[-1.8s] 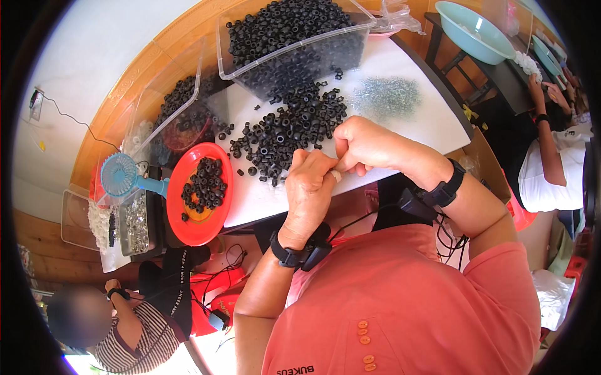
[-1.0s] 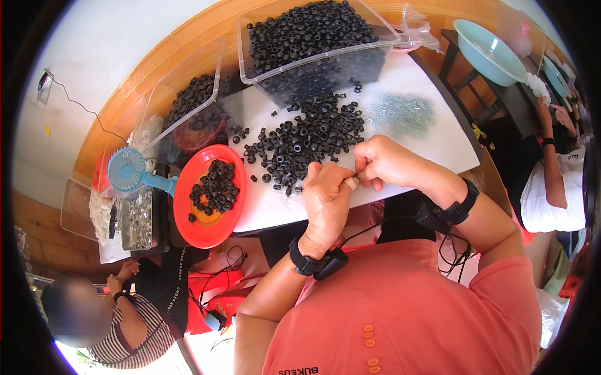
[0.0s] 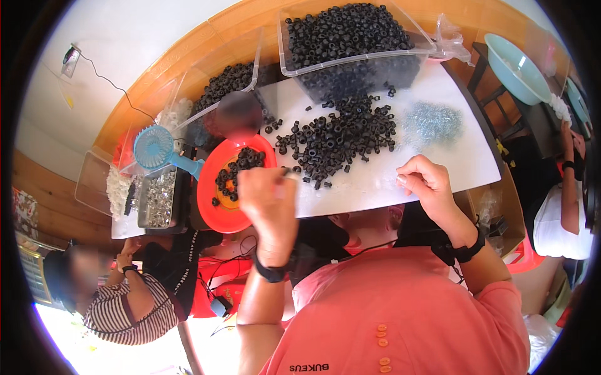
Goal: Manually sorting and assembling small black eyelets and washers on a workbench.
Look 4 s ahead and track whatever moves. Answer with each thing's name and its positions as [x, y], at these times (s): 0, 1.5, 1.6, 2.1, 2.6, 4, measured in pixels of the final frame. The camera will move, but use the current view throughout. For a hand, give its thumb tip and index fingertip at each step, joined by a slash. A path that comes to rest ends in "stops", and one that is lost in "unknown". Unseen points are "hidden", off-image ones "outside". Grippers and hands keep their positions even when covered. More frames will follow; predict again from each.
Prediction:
left hand: [291, 180]/[285, 169] [300, 152]/[299, 148] [302, 151]/[299, 147] [366, 184]/[371, 175] [394, 164]/[397, 160] [368, 180]/[376, 169]
right hand: [402, 177]/[402, 175] [407, 169]/[407, 162] [403, 161]/[401, 152] [408, 162]/[406, 157] [426, 160]/[428, 158] [410, 176]/[413, 172]

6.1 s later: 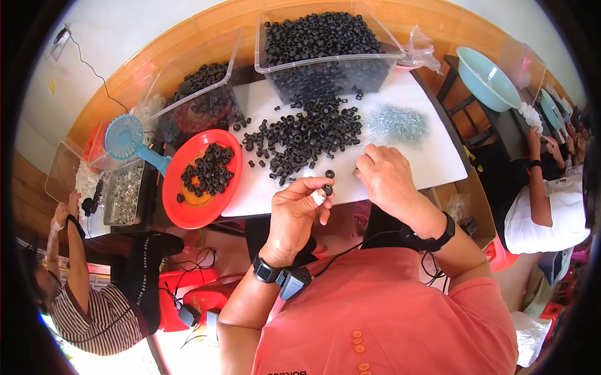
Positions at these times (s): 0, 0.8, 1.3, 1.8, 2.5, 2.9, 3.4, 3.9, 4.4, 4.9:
small black eyelet: [327, 189] [341, 185] stops
left hand: [322, 191]/[329, 180] [335, 188]/[339, 178] [337, 190]/[339, 183] [335, 190]/[337, 181] [341, 190]/[340, 185] [337, 189]/[338, 183] [334, 189]/[335, 181] [337, 191]/[339, 184] [341, 190]/[344, 184] [337, 191]/[338, 184]
right hand: [364, 174]/[365, 172] [348, 174]/[353, 173] [348, 184]/[351, 180] [351, 191]/[355, 185] [354, 189]/[353, 185] [351, 183]/[349, 181] [350, 182]/[348, 180] [346, 196]/[352, 190] [348, 194]/[356, 190] [341, 199]/[347, 185]

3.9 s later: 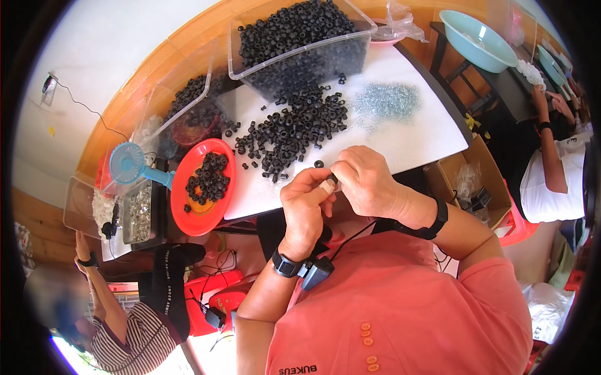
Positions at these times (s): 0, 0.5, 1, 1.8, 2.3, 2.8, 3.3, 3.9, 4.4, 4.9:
small black eyelet: [332, 178] [335, 178] [331, 177] [335, 183] [338, 191] [341, 188] hidden hidden hidden hidden
left hand: [330, 181]/[332, 173] [334, 179]/[336, 172] [330, 180]/[331, 173] [334, 185]/[338, 187] [338, 190]/[339, 194] [337, 187]/[339, 193] [332, 190]/[336, 173] [333, 181]/[337, 173] [337, 173]/[338, 169] [342, 170]/[341, 168]
right hand: [339, 184]/[343, 177] [342, 182]/[348, 177] [335, 187]/[337, 173] [334, 191]/[342, 181] [334, 198]/[345, 189] [332, 199]/[343, 184] [344, 177]/[349, 168] [347, 175]/[344, 168] [350, 164]/[347, 164] [353, 165]/[352, 165]

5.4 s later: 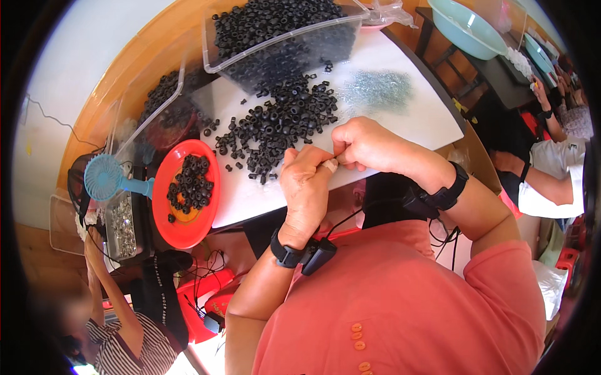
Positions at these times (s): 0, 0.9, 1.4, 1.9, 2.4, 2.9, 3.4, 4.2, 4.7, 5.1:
small black eyelet: [310, 159] [310, 159] [310, 159] [310, 159] [310, 159] [310, 159] [310, 159] [321, 160] [327, 162] [321, 169]
left hand: [331, 163]/[332, 161] [332, 161]/[330, 159] [328, 164]/[329, 158] [329, 167]/[329, 165] [337, 168]/[338, 159] [324, 169]/[325, 160] [233, 192]/[228, 181] [311, 166]/[319, 151] [330, 169]/[328, 156] [323, 175]/[324, 165]
right hand: [341, 162]/[344, 161] [345, 156]/[342, 157] [346, 157]/[343, 158] [341, 161]/[341, 162] [347, 153]/[346, 152] [357, 124]/[350, 115] [354, 131]/[349, 125] [345, 139]/[346, 135] [333, 158]/[332, 153] [333, 161]/[328, 158]

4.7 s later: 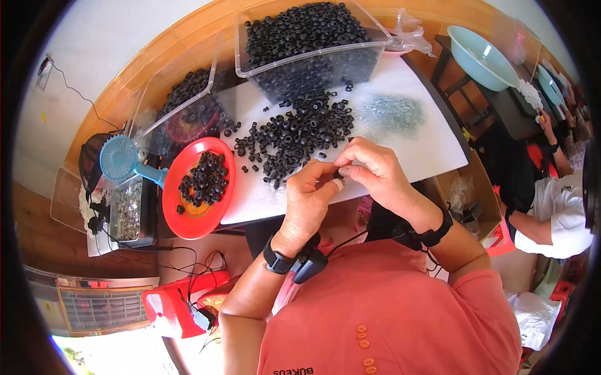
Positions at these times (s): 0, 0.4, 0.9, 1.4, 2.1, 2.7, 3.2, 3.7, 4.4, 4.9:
small black eyelet: [338, 175] [332, 181] [325, 191] [322, 192] [329, 178] [336, 177] [333, 180] stops
left hand: [340, 182]/[339, 169] [333, 187]/[334, 178] [322, 195]/[323, 187] [320, 199]/[322, 189] [327, 182]/[331, 171] [334, 181]/[338, 172] [333, 184]/[334, 178] stops
right hand: [344, 172]/[343, 167] [343, 175]/[340, 171] [329, 157]/[330, 155] [347, 176]/[346, 172] [360, 169]/[361, 166] [340, 168]/[341, 164] [341, 175]/[340, 172] [350, 182]/[347, 178] [347, 182]/[344, 177] [348, 181]/[345, 173]

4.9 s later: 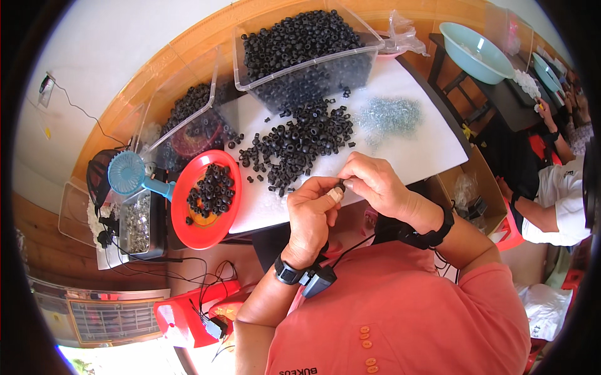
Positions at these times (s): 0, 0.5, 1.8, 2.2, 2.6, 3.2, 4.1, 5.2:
left hand: [338, 189]/[338, 183] [338, 190]/[341, 183] [329, 195]/[337, 186] [337, 189]/[341, 181] [338, 179]/[341, 175] [343, 179]/[343, 178] [339, 176]/[341, 173] [337, 185]/[338, 178]
right hand: [351, 185]/[347, 178] [345, 200]/[346, 187] [345, 184]/[346, 181] [347, 186]/[348, 180] [351, 175]/[354, 171] [346, 180]/[356, 177] [351, 174]/[353, 172] [345, 180]/[349, 177]

